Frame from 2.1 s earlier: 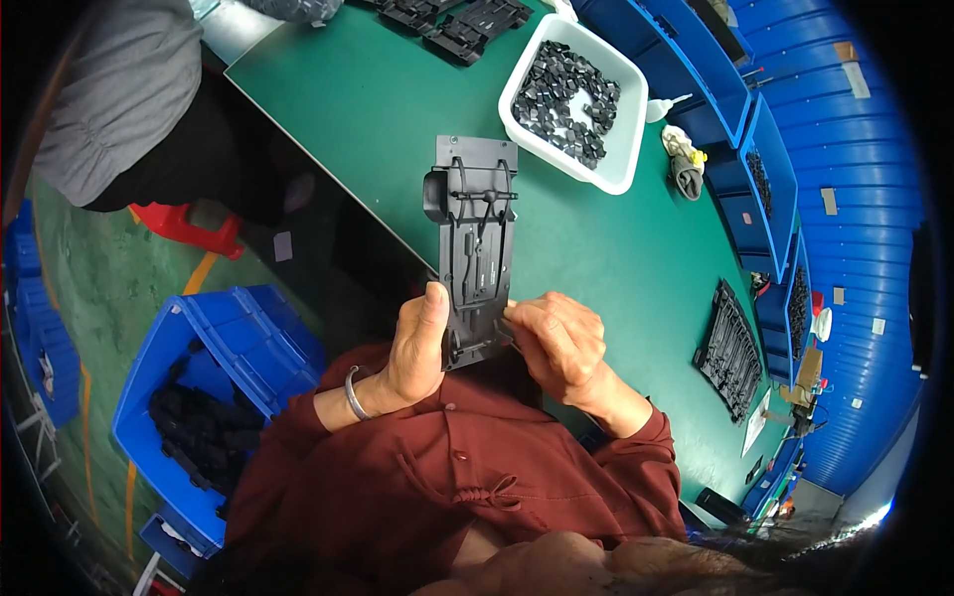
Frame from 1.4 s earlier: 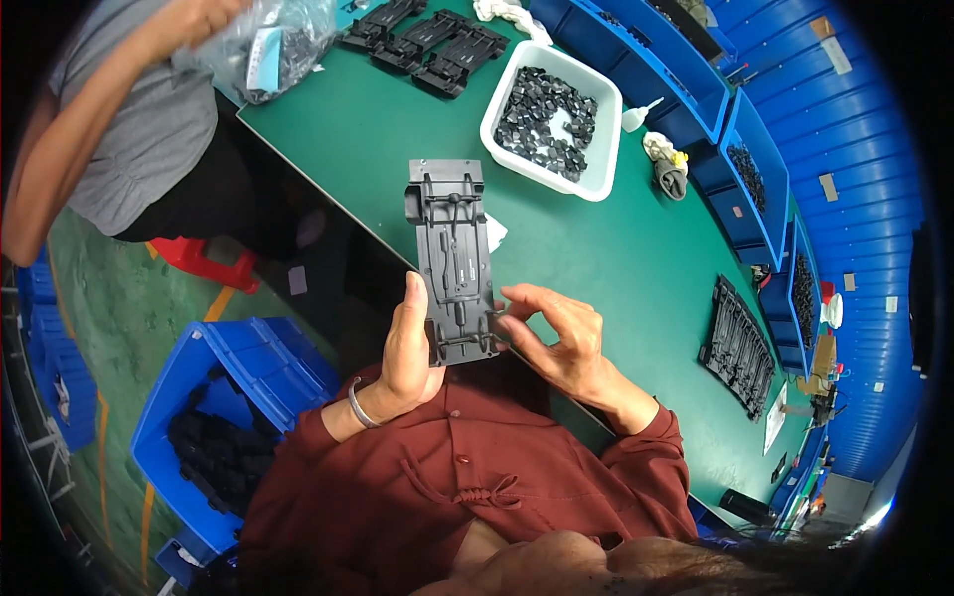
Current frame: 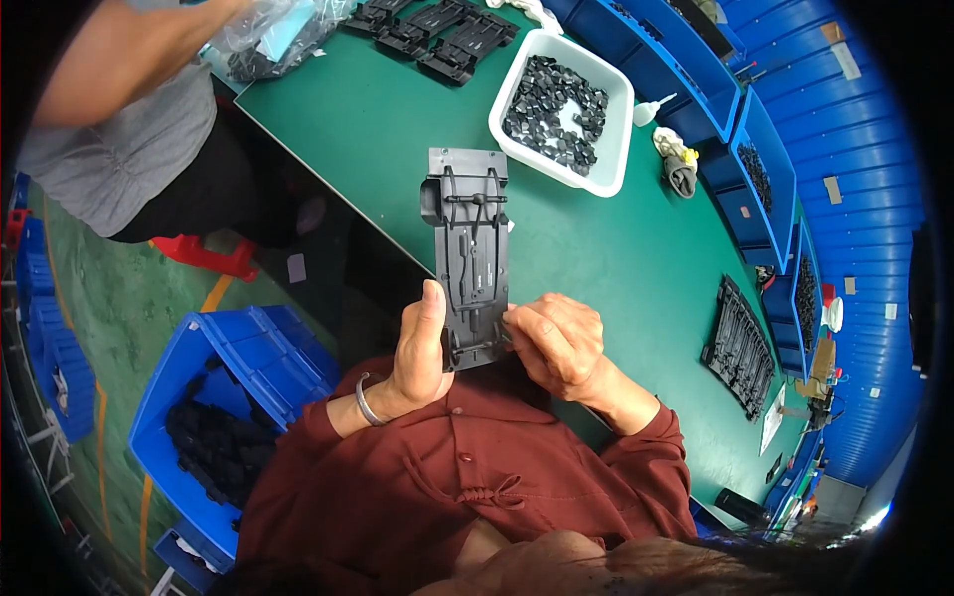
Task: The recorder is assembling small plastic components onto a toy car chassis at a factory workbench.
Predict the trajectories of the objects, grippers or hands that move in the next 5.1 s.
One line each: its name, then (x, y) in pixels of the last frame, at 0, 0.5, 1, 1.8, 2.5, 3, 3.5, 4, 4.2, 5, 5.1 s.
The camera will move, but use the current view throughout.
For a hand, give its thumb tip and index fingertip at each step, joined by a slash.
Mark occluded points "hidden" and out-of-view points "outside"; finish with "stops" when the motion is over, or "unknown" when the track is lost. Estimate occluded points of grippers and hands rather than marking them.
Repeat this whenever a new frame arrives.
black toy car chassis: (471, 259) (471, 256) (485, 253) (479, 251) (476, 249) (469, 253) (411, 239) (416, 224) (418, 224) (436, 228) (446, 225)
small black plastic part: (504, 323) (502, 315) (516, 304) (517, 287) (511, 300) (506, 307) hidden hidden hidden hidden hidden
small black plastic part: hidden hidden hidden hidden hidden hidden hidden hidden (566, 133) (572, 145) (571, 159)
left hand: (420, 279)/(495, 287) (424, 273)/(493, 277) (435, 252)/(509, 263) (432, 241)/(497, 239) (434, 253)/(498, 240) (426, 263)/(487, 254) (372, 265)/(450, 255) (388, 280)/(458, 243) (393, 286)/(461, 247) (395, 264)/(479, 249) (401, 257)/(486, 244)
right hand: (516, 316)/(516, 314) (514, 316)/(516, 308) (526, 310)/(528, 299) (539, 290)/(525, 273) (521, 301)/(525, 293) (512, 305)/(518, 300) (598, 158)/(595, 148) (566, 137)/(572, 134) (570, 137)/(573, 135) (583, 143)/(575, 140) (583, 160)/(576, 154)

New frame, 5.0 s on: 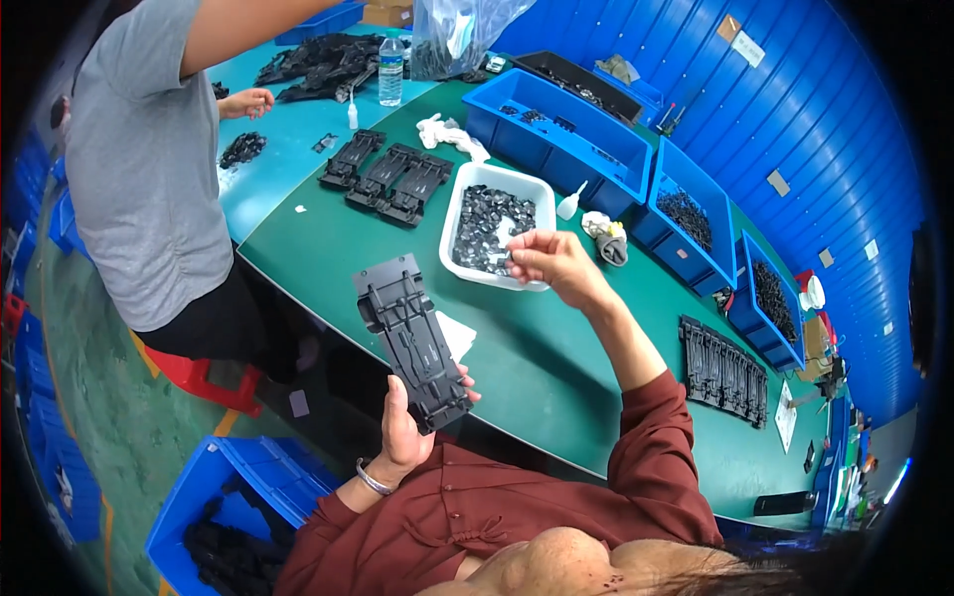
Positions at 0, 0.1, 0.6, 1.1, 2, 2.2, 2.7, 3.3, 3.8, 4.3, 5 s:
black toy car chassis: (413, 344) (421, 340) (463, 336) (467, 340) (472, 347) (476, 350) (460, 360) (382, 355) stops
small black plastic part: (508, 255) (509, 267) (506, 334) (503, 337) (504, 349) (504, 356) (498, 370) (473, 337) (460, 337) stops
left hand: (386, 375)/(450, 355) (390, 369)/(455, 350) (424, 351)/(490, 342) (436, 360)/(494, 347) (446, 364)/(498, 357) (454, 373)/(497, 372) (433, 381)/(480, 379) (360, 383)/(416, 363) (359, 388)/(419, 366) stops
right hand: (516, 251)/(510, 250) (518, 265)/(513, 262) (514, 333)/(501, 324) (510, 339)/(508, 338) (512, 346)/(508, 347) (510, 355)/(510, 357) (502, 374)/(506, 375) (477, 341)/(482, 341) (470, 339)/(472, 335) stops

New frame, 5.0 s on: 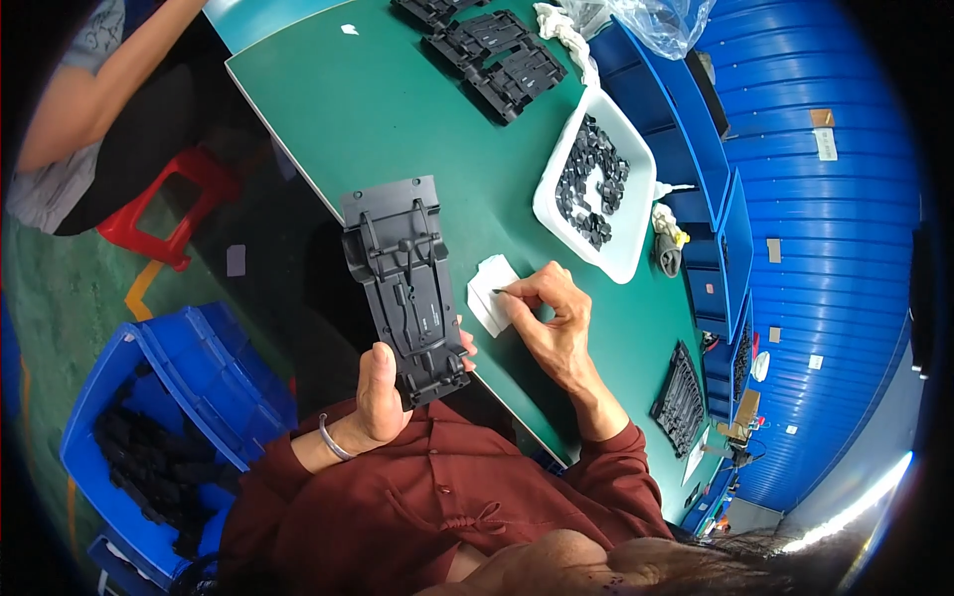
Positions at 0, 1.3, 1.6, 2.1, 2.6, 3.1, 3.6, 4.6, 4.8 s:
black toy car chassis: (407, 294) (416, 293) (417, 292) (415, 292) (414, 295) (415, 305) (410, 306) (440, 305) (456, 304)
small black plastic part: (498, 291) hidden hidden (502, 291) (500, 292) (529, 302) (529, 298) (528, 325) (511, 378)
left hand: (372, 339)/(450, 317) (382, 338)/(461, 323) (382, 338)/(460, 323) (379, 340)/(457, 323) (378, 341)/(456, 323) (377, 349)/(455, 327) (374, 349)/(451, 324) (383, 319)/(481, 319) (402, 320)/(488, 313)
right hand: (510, 300)/(513, 299) (527, 324)/(502, 307) (529, 322)/(508, 307) (519, 295)/(520, 288) (517, 297)/(516, 291) (540, 306)/(545, 303) (539, 301)/(543, 301) (537, 328)/(542, 325) (519, 377)/(531, 379)

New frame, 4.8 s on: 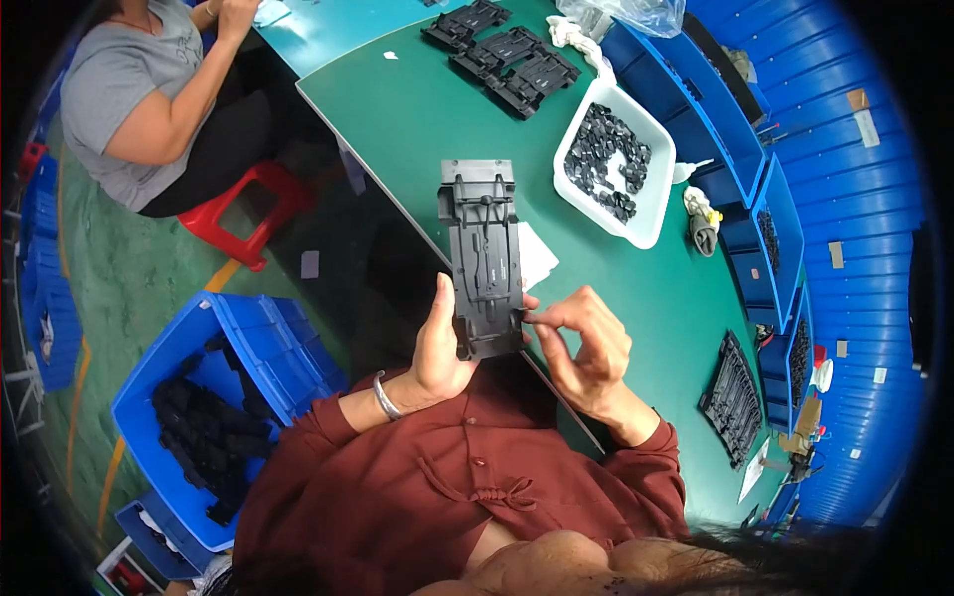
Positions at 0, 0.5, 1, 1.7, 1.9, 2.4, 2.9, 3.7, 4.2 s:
black toy car chassis: (483, 261) (508, 259) (513, 259) (517, 260) (517, 260) (517, 261) (525, 260) (533, 266) (534, 269)
small black plastic part: (528, 320) (500, 337) (496, 339) hidden hidden hidden hidden hidden hidden
left hand: (435, 270)/(514, 273) (460, 280)/(533, 282) (461, 285)/(536, 287) (467, 288)/(537, 287) (473, 293)/(535, 289) (506, 332)/(518, 277) (514, 329)/(515, 274) (488, 328)/(515, 296) (501, 331)/(525, 303)
right hand: (537, 323)/(543, 319) (510, 345)/(511, 336) (512, 350)/(508, 341) (510, 350)/(509, 341) (510, 349)/(508, 340) (512, 350)/(504, 340) (512, 345)/(513, 337) stops

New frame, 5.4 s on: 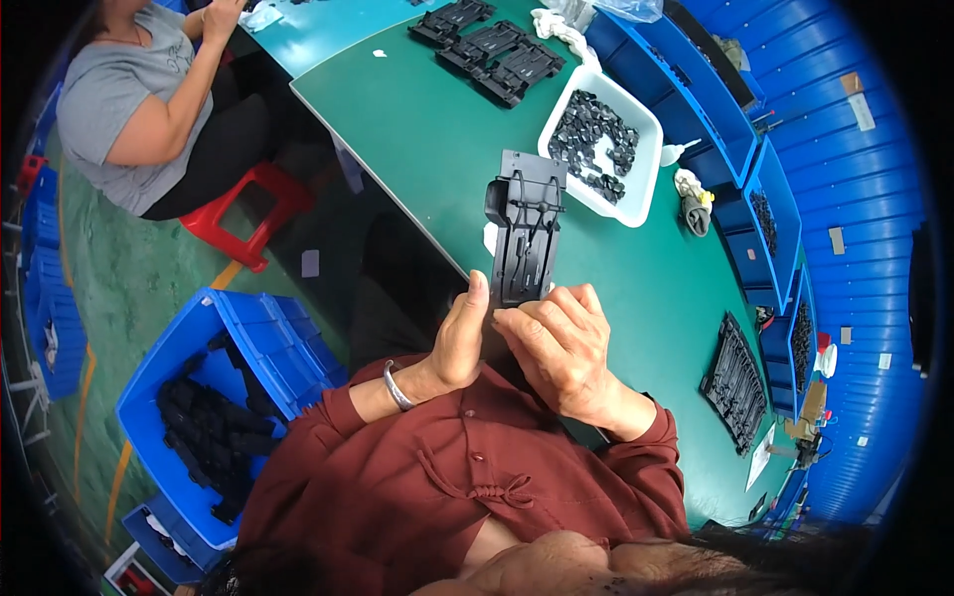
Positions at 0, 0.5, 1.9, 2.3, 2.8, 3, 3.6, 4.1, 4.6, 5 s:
black toy car chassis: (525, 246) (510, 248) (699, 324) stops
small black plastic part: hidden hidden hidden hidden hidden hidden (604, 138) (598, 194) (547, 260) (537, 275)
left hand: (472, 280)/(528, 271) (454, 242)/(536, 252) (627, 318)/(632, 342) (578, 306)/(599, 334) (512, 305)/(540, 307) (450, 301)/(479, 295) (320, 311)/(338, 300) (475, 288)/(496, 277) (511, 260)/(531, 252) (517, 265)/(526, 270)
right hand: (509, 328)/(507, 314) (589, 312)/(599, 294) (687, 355)/(683, 353) (697, 375)/(695, 363) (672, 265)/(671, 252) (600, 169)/(602, 165) (608, 139)/(607, 146) (611, 197)/(600, 198) (560, 266)/(555, 238) (551, 285)/(545, 266)

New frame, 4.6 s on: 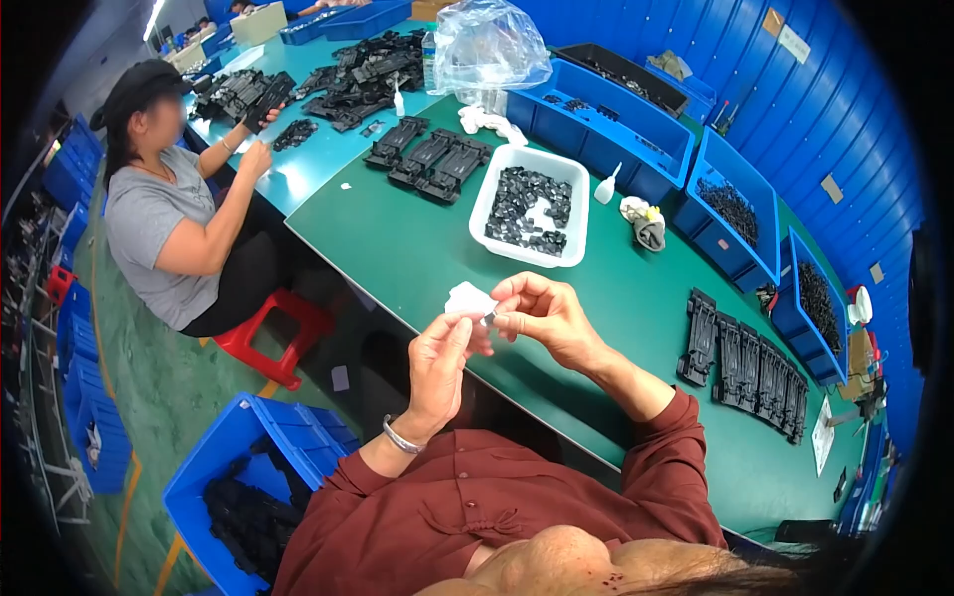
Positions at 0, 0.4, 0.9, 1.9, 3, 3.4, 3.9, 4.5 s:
black toy car chassis: hidden hidden hidden hidden (299, 487) (282, 493) (309, 419) (364, 388)
small black plastic part: (490, 316) (488, 331) (489, 357) (486, 345) (459, 362) (497, 349) (490, 367) (442, 414)
left hand: (463, 324)/(480, 314) (469, 327)/(481, 330) (477, 350)/(488, 361) (265, 509)/(261, 528) (331, 499)/(313, 510) (311, 496)/(304, 493) (343, 437)/(337, 423) (397, 413)/(389, 380)
right hand: (501, 317)/(495, 297) (499, 335)/(492, 322) (500, 358)/(495, 348) (494, 341)/(489, 341) (465, 357)/(463, 358) (499, 347)/(504, 345) (495, 369)/(500, 365) (454, 416)/(449, 413)

